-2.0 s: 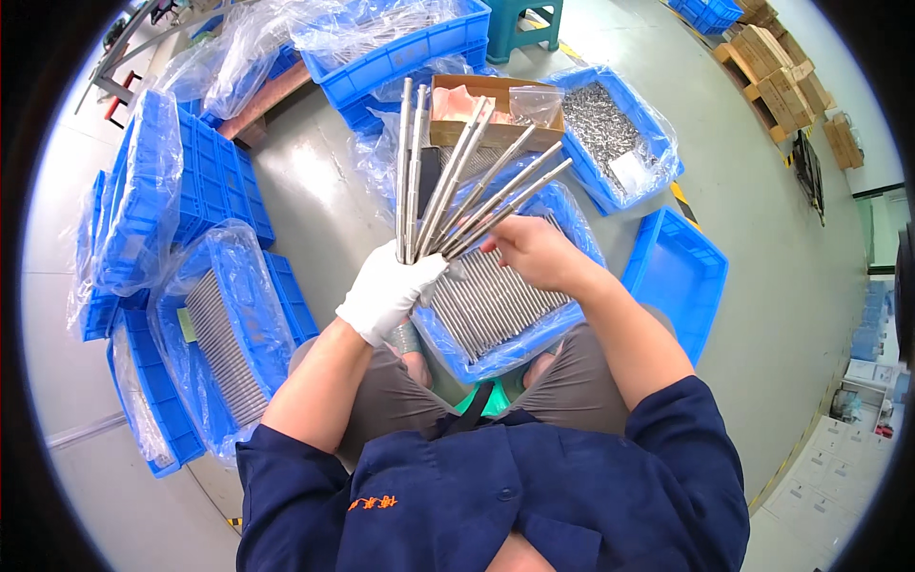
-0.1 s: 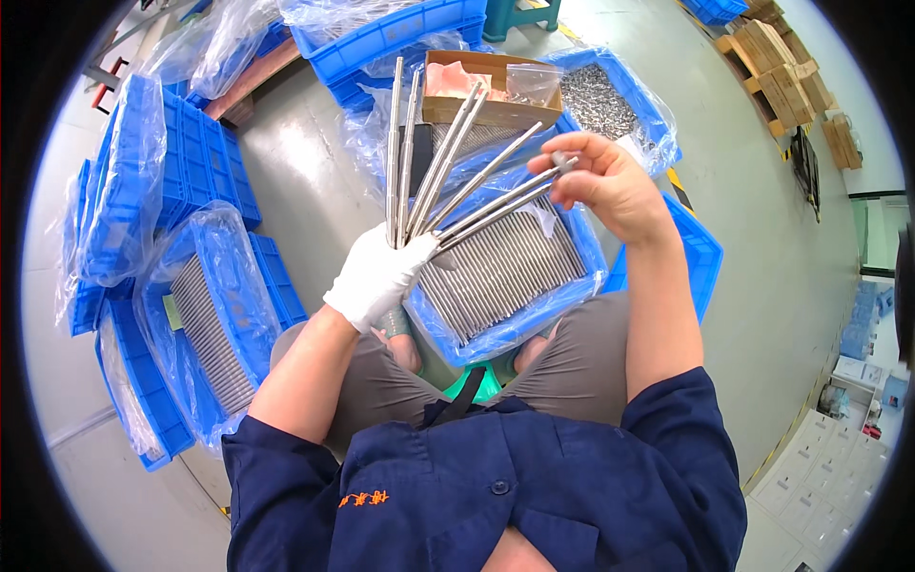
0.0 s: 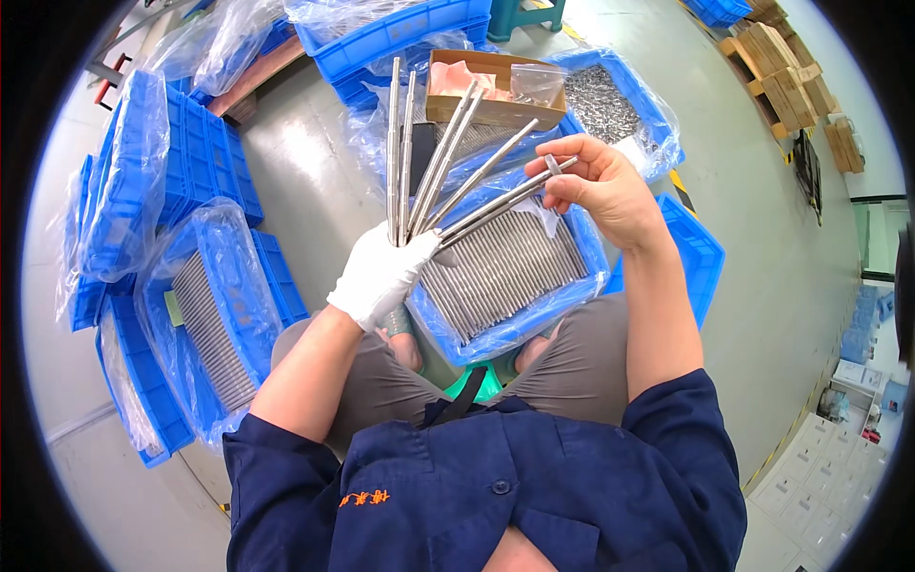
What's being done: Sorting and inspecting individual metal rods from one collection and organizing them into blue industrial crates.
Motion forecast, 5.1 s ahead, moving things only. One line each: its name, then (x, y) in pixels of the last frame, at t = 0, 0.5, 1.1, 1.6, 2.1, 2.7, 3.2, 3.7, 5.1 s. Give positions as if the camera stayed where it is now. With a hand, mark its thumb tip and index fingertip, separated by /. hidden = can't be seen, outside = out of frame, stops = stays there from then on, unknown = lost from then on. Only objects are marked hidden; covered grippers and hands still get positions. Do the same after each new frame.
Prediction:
bunch of steel rods: (436, 186) (426, 189) (450, 227) (435, 204) (466, 237) (466, 239) (461, 231) (455, 231) (486, 286)
small metal ring gauge: (553, 166) (541, 168) (533, 180) (553, 153) (523, 187) (606, 132) (542, 166) (521, 174) (530, 182)
left hand: (438, 235)/(434, 239) (422, 230)/(420, 245) (444, 255)/(440, 272) (427, 233)/(434, 229) (450, 264)/(455, 274) (447, 266)/(449, 263) (449, 259)/(441, 253) (444, 261)/(440, 258) (468, 310)/(455, 335)
right hand: (553, 180)/(540, 151) (549, 178)/(538, 152) (531, 198)/(516, 170) (569, 158)/(554, 142) (524, 209)/(511, 187) (598, 135)/(580, 122) (539, 175)/(525, 157) (537, 169)/(522, 154) (532, 186)/(512, 174)

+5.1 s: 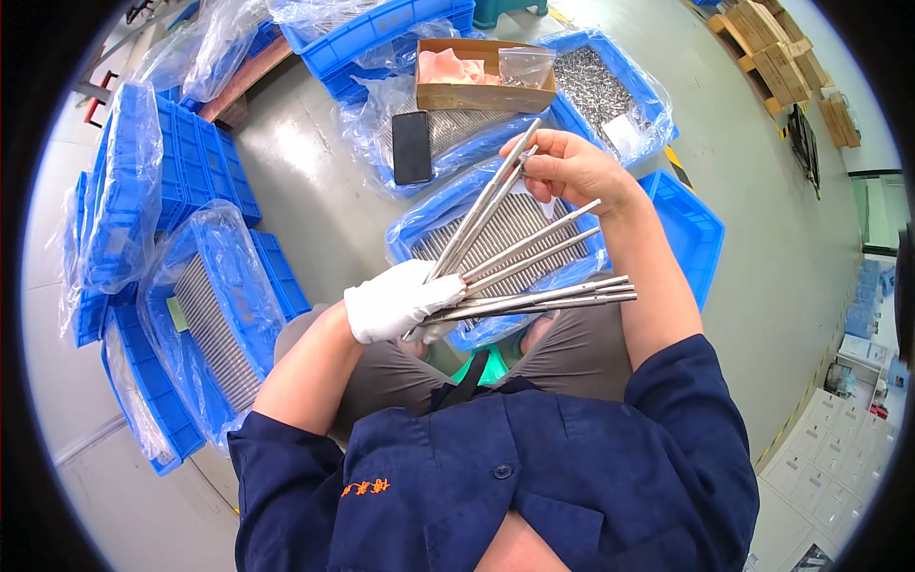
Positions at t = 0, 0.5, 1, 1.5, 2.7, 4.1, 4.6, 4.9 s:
bunch of steel rods: (486, 265) (492, 258) (480, 234) (476, 222) (523, 318) (482, 364) (468, 381) (423, 343)
small metal ring gauge: (523, 160) (547, 134) (525, 152) hidden (523, 260) (458, 251) (412, 296) (468, 155)
left hand: (469, 289)/(458, 316) (471, 288)/(452, 309) (456, 267)/(446, 272) (454, 257)/(443, 258) (507, 353)/(499, 352) (506, 438)/(519, 412) (499, 432)/(515, 407) (456, 419)/(468, 404)
right hand: (526, 163)/(505, 153) (559, 128)/(531, 120) (528, 161)/(512, 144) (504, 187)/(488, 168) (531, 273)/(505, 247) (480, 225)/(432, 230) (409, 292)/(390, 296) (486, 141)/(454, 137)

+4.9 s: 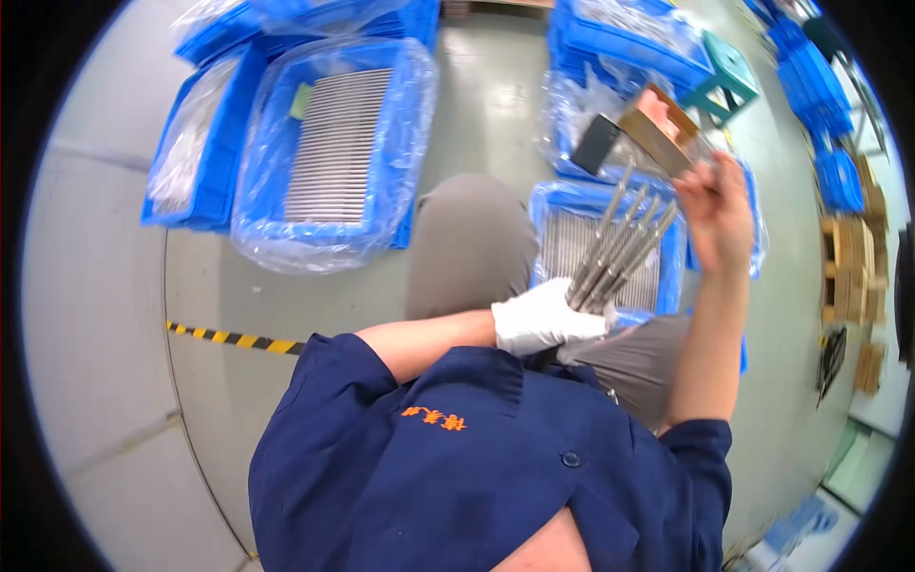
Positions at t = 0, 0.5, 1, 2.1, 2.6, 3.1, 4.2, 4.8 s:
bunch of steel rods: (615, 250) (301, 150) (345, 139) (333, 167) hidden hidden hidden hidden
small metal ring gauge: (705, 169) (740, 303) (744, 317) (738, 307) (735, 309) (717, 207) (761, 255) (745, 237)
left hand: (602, 323)/(601, 323) (278, 159)/(281, 162) (323, 138)/(336, 121) (326, 163)/(328, 157) (289, 131)/(287, 145) (458, 54)/(459, 35) (541, 248)/(538, 247) (550, 250)/(542, 249)
right hand: (721, 169)/(705, 154) (750, 287)/(746, 281) (753, 300)/(749, 296) (747, 289)/(743, 284) (739, 285)/(736, 283) (723, 197)/(711, 187) (773, 252)/(763, 231) (760, 222)/(748, 209)

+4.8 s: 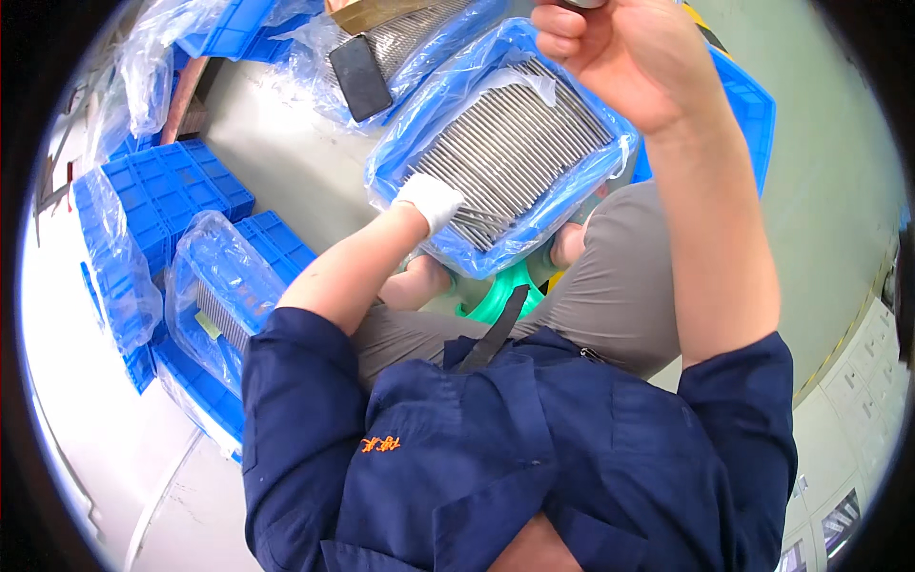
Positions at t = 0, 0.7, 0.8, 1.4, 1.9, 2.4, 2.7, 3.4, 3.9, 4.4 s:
bunch of steel rods: (460, 217) (380, 197) (388, 191) (419, 102) (377, 108) (320, 119) (321, 130) (332, 171) (471, 327) (379, 186)
left hand: (440, 204)/(436, 206) (413, 255)/(437, 231) (404, 254)/(450, 227) (375, 160)/(433, 155) (409, 183)/(427, 186) (365, 146)/(381, 146) (351, 155)/(383, 153) (376, 191)/(392, 186) (496, 379)/(529, 365) (405, 264)/(444, 252)
right hand: outside (333, 175)/(323, 161) (333, 166)/(335, 169) (370, 86)/(385, 83) (373, 60)/(354, 81) (450, 7)/(437, 34) (380, 185)/(350, 190) (363, 159)/(367, 108) (446, 342)/(463, 331) (375, 95)/(367, 115)

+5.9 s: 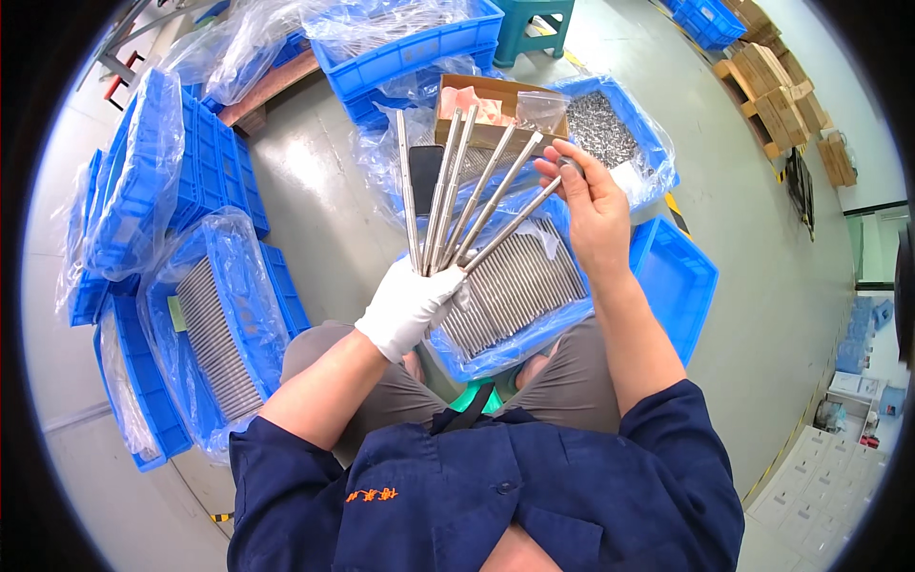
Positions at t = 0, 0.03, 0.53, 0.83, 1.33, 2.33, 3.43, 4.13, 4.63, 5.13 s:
bunch of steel rods: (457, 217) (458, 217) (456, 218) (439, 213) (437, 218) (439, 218) (433, 223) (420, 204) (436, 220) (433, 215)
small metal ring gauge: (566, 166) (566, 166) (565, 167) (564, 175) (600, 172) (577, 189) (573, 218) (607, 176) (564, 191) (526, 196)
left hand: (462, 269)/(469, 258) (462, 268)/(469, 259) (463, 270)/(469, 260) (440, 260)/(441, 263) (437, 273)/(434, 271) (433, 277)/(430, 278) (416, 284)/(412, 286) (413, 268)/(408, 267) (419, 275)/(418, 283) (425, 270)/(421, 280)
right hand: (566, 165)/(555, 144) (567, 166)/(556, 145) (566, 166)/(555, 148) (566, 185)/(549, 153) (594, 186)/(578, 160) (574, 203)/(560, 181) (572, 229)/(558, 204) (594, 189)/(582, 164) (565, 200)/(549, 179) (526, 205)/(513, 185)

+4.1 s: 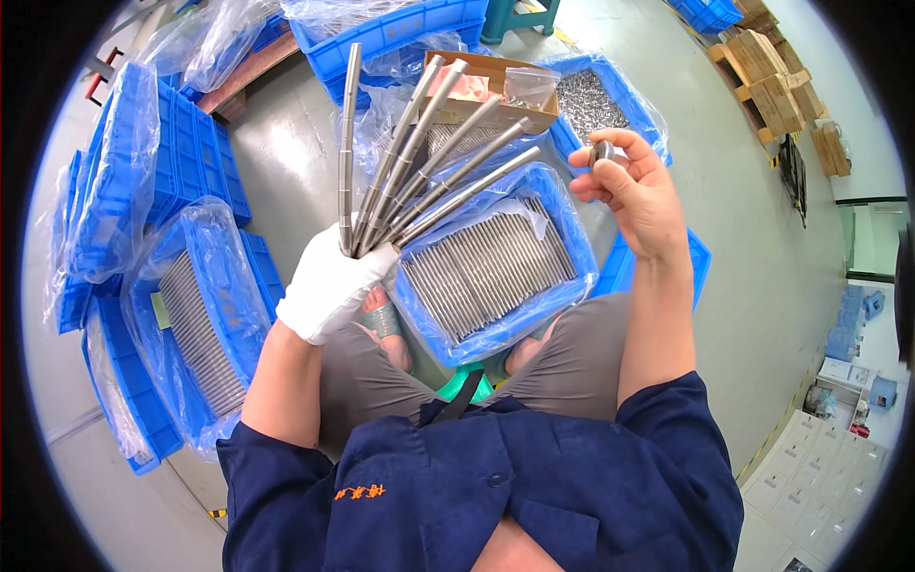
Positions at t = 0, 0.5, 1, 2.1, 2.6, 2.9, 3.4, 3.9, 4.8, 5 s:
bunch of steel rods: (400, 186) (418, 203) (415, 197) (431, 202) (419, 204) (415, 201) (446, 231) (401, 207) (488, 160) (499, 161)
small metal ring gauge: (602, 156) (556, 170) (515, 176) (559, 155) (545, 174) (486, 210) (560, 160) hidden hidden hidden
left hand: (395, 255)/(389, 254) (401, 263)/(400, 271) (407, 257)/(404, 267) (421, 257)/(419, 259) (422, 251)/(417, 254) (417, 236)/(414, 249) (434, 269)/(429, 279) (383, 236)/(382, 241) (464, 216)/(458, 184) (487, 223)/(474, 213)
right hand: (589, 169)/(575, 142) (557, 181)/(539, 158) (515, 186)/(501, 164) (571, 156)/(550, 141) (535, 188)/(522, 162) (497, 215)/(486, 186) (560, 168)/(537, 145) (525, 175)/(510, 150) (664, 205)/(650, 171) (681, 214)/(668, 179)

